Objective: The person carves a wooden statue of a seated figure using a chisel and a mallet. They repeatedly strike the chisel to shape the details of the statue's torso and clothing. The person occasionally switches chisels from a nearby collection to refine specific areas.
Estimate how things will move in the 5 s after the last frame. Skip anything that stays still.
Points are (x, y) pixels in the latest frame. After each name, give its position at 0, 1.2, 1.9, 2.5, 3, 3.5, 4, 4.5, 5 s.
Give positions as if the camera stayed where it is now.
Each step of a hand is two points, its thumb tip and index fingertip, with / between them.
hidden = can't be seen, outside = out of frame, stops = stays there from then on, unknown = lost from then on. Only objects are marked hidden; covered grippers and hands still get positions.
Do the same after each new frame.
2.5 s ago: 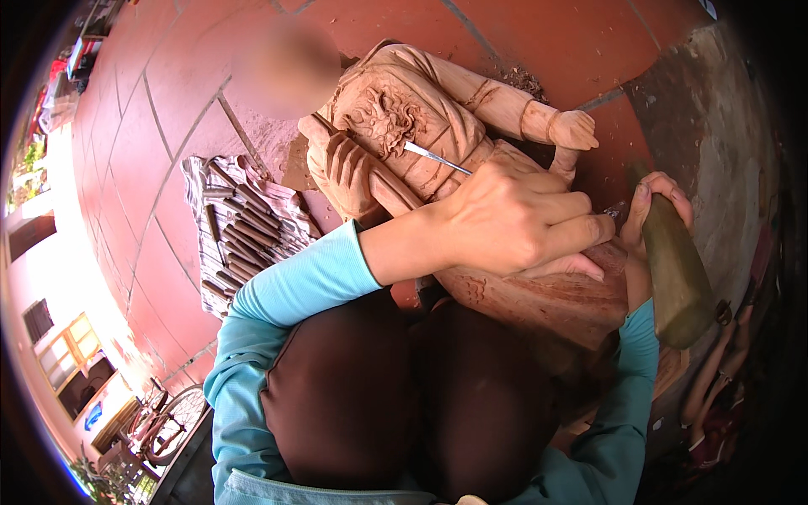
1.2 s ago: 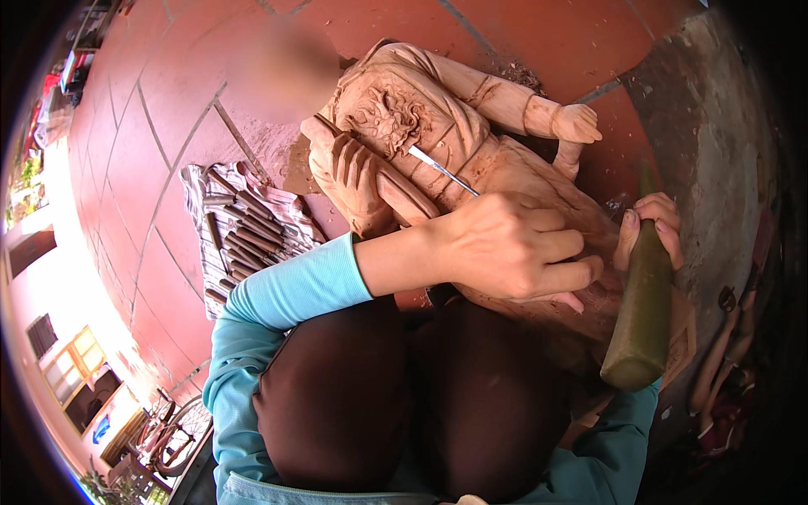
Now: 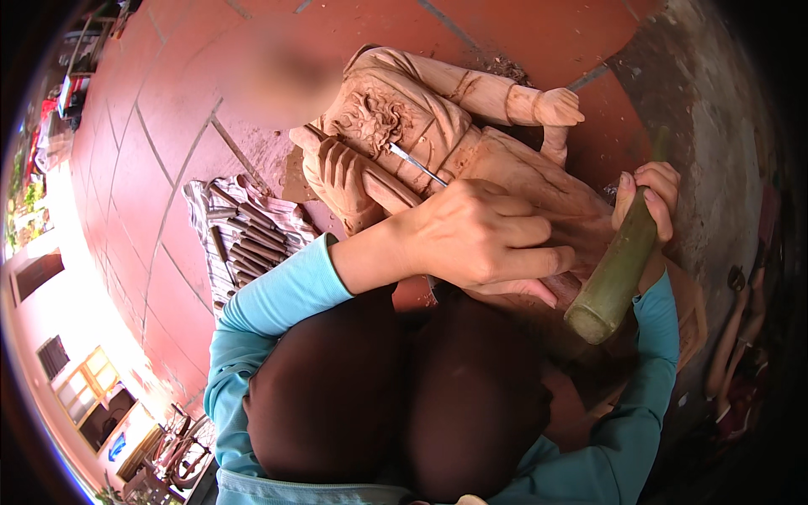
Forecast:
wood-handled metal chisel: (447, 186) (442, 213) (421, 217) (422, 211) (416, 232) (423, 214) (420, 206) (424, 215) (423, 208)
green tapered mallet: (622, 259) (624, 291) (607, 312) (581, 300) (587, 303) (590, 305) (594, 304) (589, 304) (594, 299)
left hand: (543, 296)/(559, 255) (529, 311)/(539, 293) (478, 300)/(482, 312) (485, 299)/(485, 298) (501, 313)/(483, 303) (507, 320)/(495, 306) (500, 291)/(476, 287) (508, 311)/(482, 297) (505, 281)/(479, 278)
right hand: (630, 169)/(649, 193) (621, 204)/(644, 237) (626, 225)/(633, 277) (610, 218)/(606, 266) (607, 215)/(611, 258) (603, 213)/(613, 251) (604, 211)/(618, 247) (597, 208)/(613, 242) (600, 207)/(620, 237)

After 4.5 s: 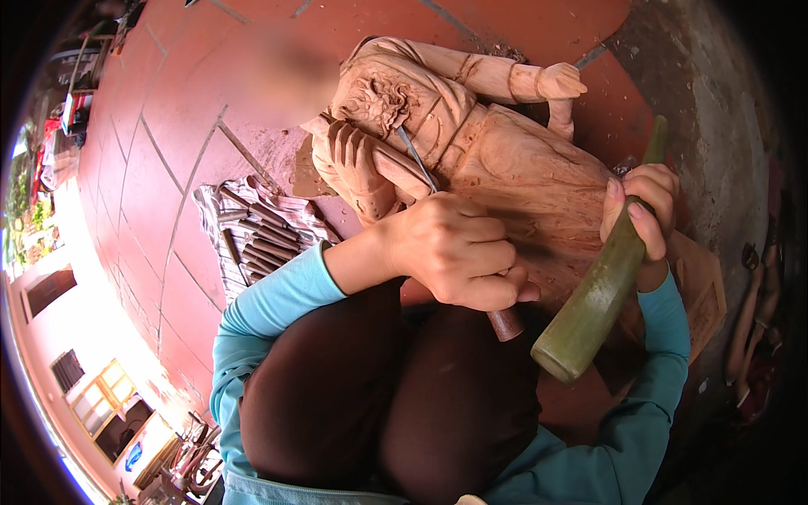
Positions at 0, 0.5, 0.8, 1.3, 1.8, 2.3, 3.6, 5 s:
wood-handled metal chisel: (436, 191) (434, 185) (434, 195) (427, 189) (434, 194) (447, 175) (464, 121) (338, 100)
green tapered mallet: (610, 273) (614, 268) (609, 266) (610, 264) (594, 260) (608, 256) (678, 248) (667, 246)
left hand: (527, 285)/(500, 271) (522, 256)/(495, 253) (511, 273)/(493, 262) (503, 270)/(476, 264) (499, 274)/(480, 270) (533, 265)/(555, 256) (603, 176)/(600, 124) (135, 178)/(175, 78)
right hand: (608, 176)/(627, 204) (610, 175)/(634, 199) (607, 173)/(630, 194) (610, 170)/(634, 193) (600, 170)/(619, 192) (603, 164)/(628, 182) (643, 168)/(670, 163) (629, 159)/(651, 150)

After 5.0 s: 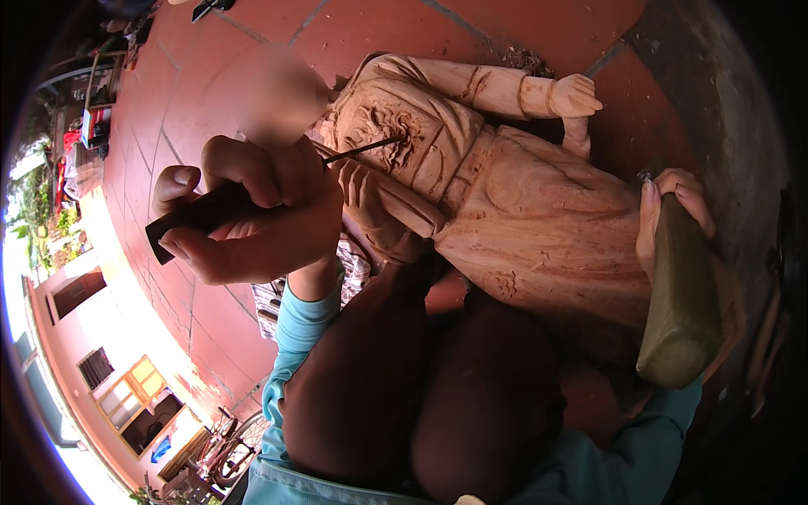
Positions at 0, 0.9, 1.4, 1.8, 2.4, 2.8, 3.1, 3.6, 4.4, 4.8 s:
wood-handled metal chisel: (326, 160) (368, 181) (386, 148) (363, 150) (380, 155) (407, 154) (351, 160) (385, 153) (411, 157) (342, 145)
green tapered mallet: (680, 280) (675, 276) (673, 281) (677, 274) (674, 275) (671, 271) (671, 271) (670, 272) (668, 268) (660, 264)
left hand: (150, 255)/(162, 173) (269, 346)/(272, 260) (214, 168)/(258, 79) (160, 226)/(193, 121) (206, 266)/(231, 167) (284, 298)/(310, 179) (146, 201)/(178, 121) (203, 251)/(240, 152) (291, 168)/(298, 79) (166, 144)/(205, 62)
right hand: (648, 180)/(671, 178) (648, 178)/(680, 177) (646, 178)/(681, 183) (645, 176)/(680, 172) (646, 177)/(679, 172) (635, 173)/(664, 173) (643, 175)/(673, 168) (644, 175)/(672, 170) (635, 173)/(659, 171) (632, 175)/(653, 175)

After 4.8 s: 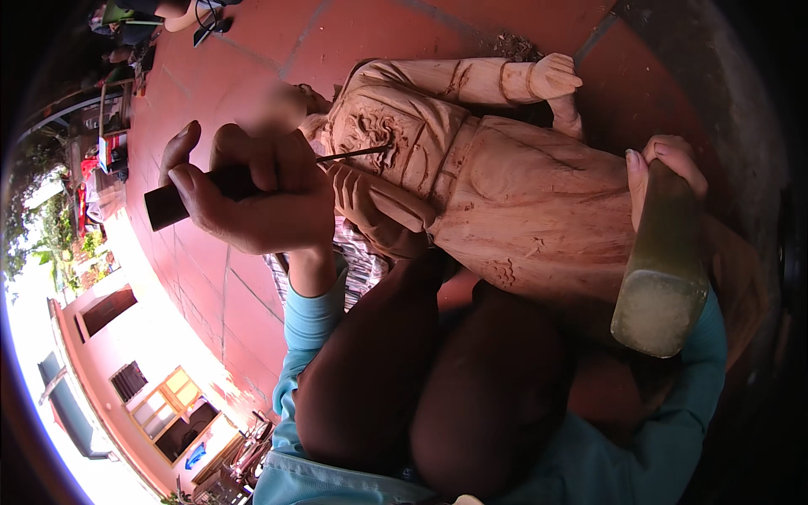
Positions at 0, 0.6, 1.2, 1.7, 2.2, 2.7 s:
wood-handled metal chisel: (317, 159) (362, 155) (343, 165) (357, 169) (342, 163) (322, 172)
green tapered mallet: (665, 246) (675, 251) (678, 252) (676, 250) (670, 238) (682, 240)
left hand: (173, 175)/(193, 108) (240, 210)/(238, 115) (220, 267)/(245, 185) (263, 326)/(282, 235) (231, 185)/(261, 116) (194, 229)/(224, 176)

